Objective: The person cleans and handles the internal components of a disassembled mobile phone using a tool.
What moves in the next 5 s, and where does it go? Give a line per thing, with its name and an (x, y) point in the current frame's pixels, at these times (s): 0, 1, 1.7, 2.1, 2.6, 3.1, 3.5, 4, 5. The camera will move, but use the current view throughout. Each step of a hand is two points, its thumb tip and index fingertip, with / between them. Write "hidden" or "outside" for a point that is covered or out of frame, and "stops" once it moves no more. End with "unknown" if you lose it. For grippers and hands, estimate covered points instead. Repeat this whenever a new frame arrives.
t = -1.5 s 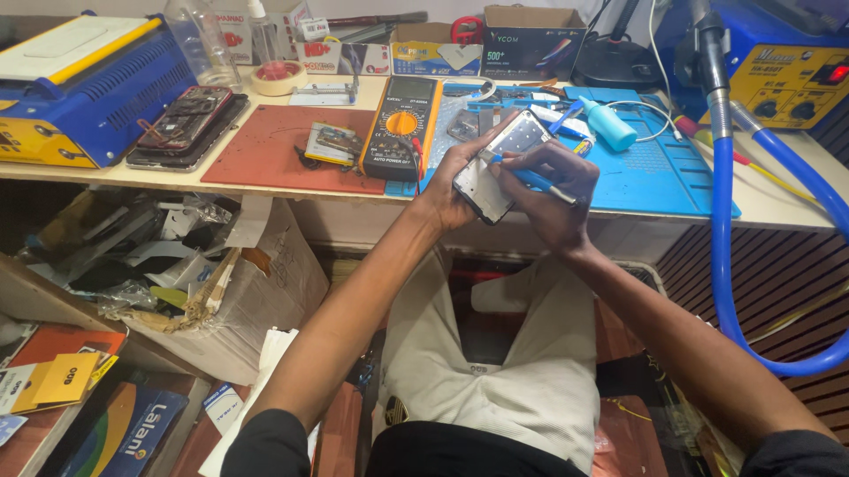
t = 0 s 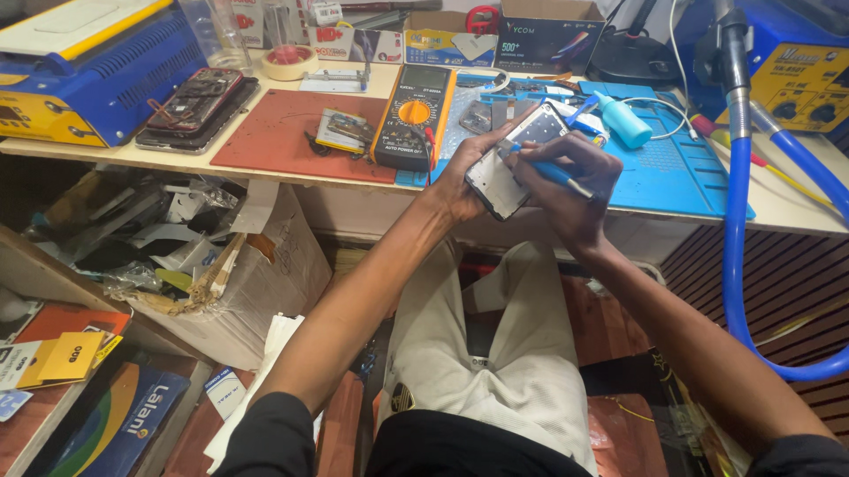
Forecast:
blue-handled scraper tool: (550, 171) (551, 172) (553, 168) (562, 170) (569, 160) (565, 170) (559, 167) (581, 146) (593, 140)
right hand: (516, 161)/(525, 153) (512, 157)/(527, 152) (518, 155)/(528, 148) (524, 157)/(536, 155) (532, 145)/(543, 141) (524, 161)/(540, 161) (521, 161)/(534, 157) (538, 133)/(550, 133) (552, 130)/(563, 126)

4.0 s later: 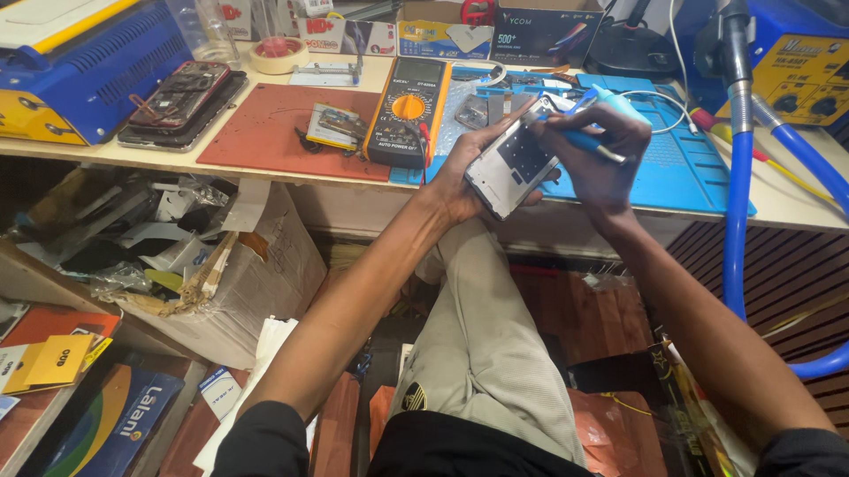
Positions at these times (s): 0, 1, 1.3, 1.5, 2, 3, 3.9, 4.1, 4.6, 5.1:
disassembled phone frame: (515, 160) (521, 157) (520, 156) (524, 156) (519, 185) (533, 185) (521, 191) (520, 191) (523, 191) (517, 175)
blue-handled scraper tool: (581, 139) (593, 133) (593, 130) (603, 116) (578, 139) (575, 144) (581, 146) (581, 148) (578, 150) (591, 141)
left hand: (505, 118)/(538, 102) (509, 114)/(544, 102) (508, 115)/(539, 97) (512, 112)/(548, 98) (499, 95)/(558, 120) (495, 116)/(542, 103) (540, 136)/(531, 111) (539, 139)/(533, 112) (537, 138)/(531, 113) (482, 112)/(506, 99)
right hand: (537, 125)/(549, 126) (551, 122)/(563, 118) (547, 120)/(562, 120) (561, 102)/(574, 99) (537, 132)/(549, 127) (535, 130)/(546, 126) (539, 136)/(550, 126) (539, 136)/(549, 127) (538, 139)/(549, 134) (561, 124)/(567, 121)

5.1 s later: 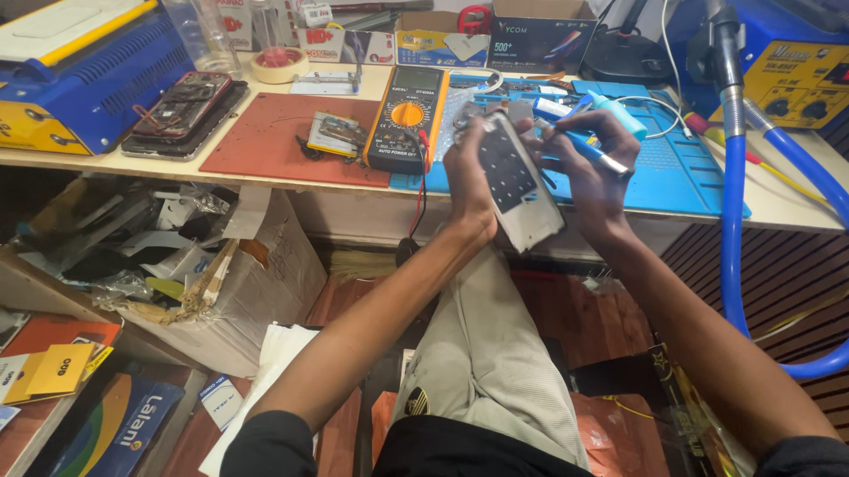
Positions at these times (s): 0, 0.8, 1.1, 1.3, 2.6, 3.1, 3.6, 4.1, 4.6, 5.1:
disassembled phone frame: (512, 180) (528, 147) (538, 162) (539, 161) (523, 154) stops
blue-handled scraper tool: (584, 147) (609, 121) (601, 120) (608, 110) (534, 164) (533, 166) (533, 171) (545, 164) stops
left hand: (477, 119)/(501, 107) (470, 86)/(519, 73) (499, 115)/(531, 97) (501, 120)/(545, 105) (486, 118)/(540, 117) (478, 114)/(537, 116) (474, 118)/(531, 115) (477, 114)/(534, 114) stops
right hand: (554, 131)/(560, 128) (569, 127)/(577, 117) (565, 137)/(569, 123) (570, 127)/(577, 111) (501, 156)/(507, 146) (500, 160)/(502, 149) (497, 166)/(502, 154) (508, 157)/(516, 146) stops

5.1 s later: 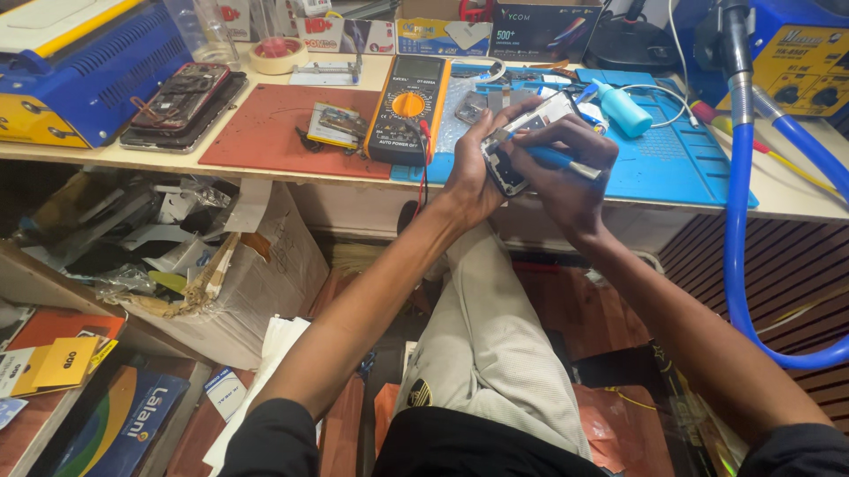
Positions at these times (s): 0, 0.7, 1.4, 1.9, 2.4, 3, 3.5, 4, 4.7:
disassembled phone frame: (531, 143) (532, 141) (530, 142) (530, 142) (534, 143) (529, 139) (536, 145) (536, 143) (524, 186)
blue-handled scraper tool: (550, 156) (557, 154) (578, 132) (578, 135) (581, 138) (577, 133) (610, 107) (614, 104) (584, 132)
left hand: (485, 104)/(540, 97) (488, 107)/(538, 94) (498, 114)/(538, 99) (499, 116)/(538, 98) (498, 116)/(538, 98) (498, 114)/(537, 95) (503, 118)/(539, 96) (502, 118)/(540, 94) (493, 87)/(557, 109)
right hand: (510, 147)/(519, 137) (513, 142)/(526, 136) (531, 125)/(545, 120) (536, 122)/(550, 124) (537, 130)/(545, 125) (537, 132)/(546, 122) (573, 91)/(578, 89) (574, 88)/(581, 87) (539, 128)/(550, 116)

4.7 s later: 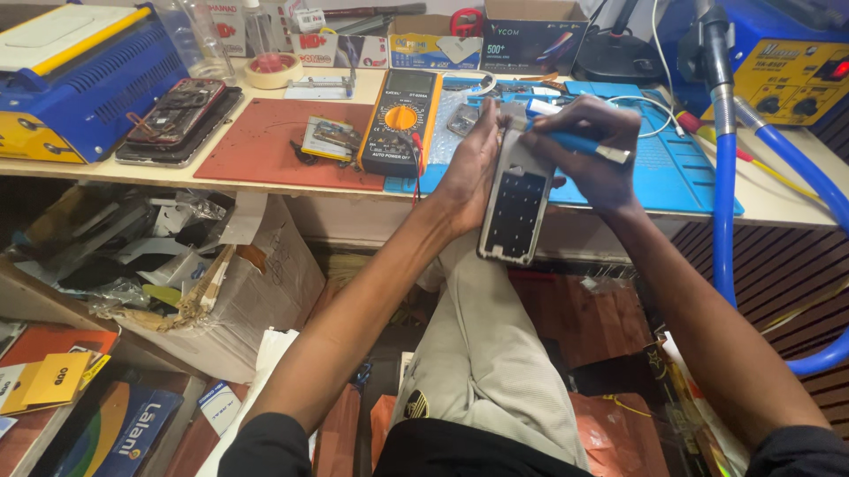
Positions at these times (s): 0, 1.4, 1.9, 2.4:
disassembled phone frame: (517, 193) (499, 177) (499, 180) (494, 181)
blue-handled scraper tool: (574, 142) hidden hidden (611, 164)
dark blue cleaning brush: hidden (560, 122) (567, 116) (600, 117)
light blue squeeze bottle: hidden (612, 114) (629, 107) (629, 107)
left hand: (485, 98)/(548, 118) (465, 103)/(518, 117) (479, 116)/(521, 109) (500, 126)/(512, 108)
right hand: (531, 137)/(541, 126) (623, 149)/(606, 134) (561, 147)/(547, 129) (606, 83)/(617, 74)

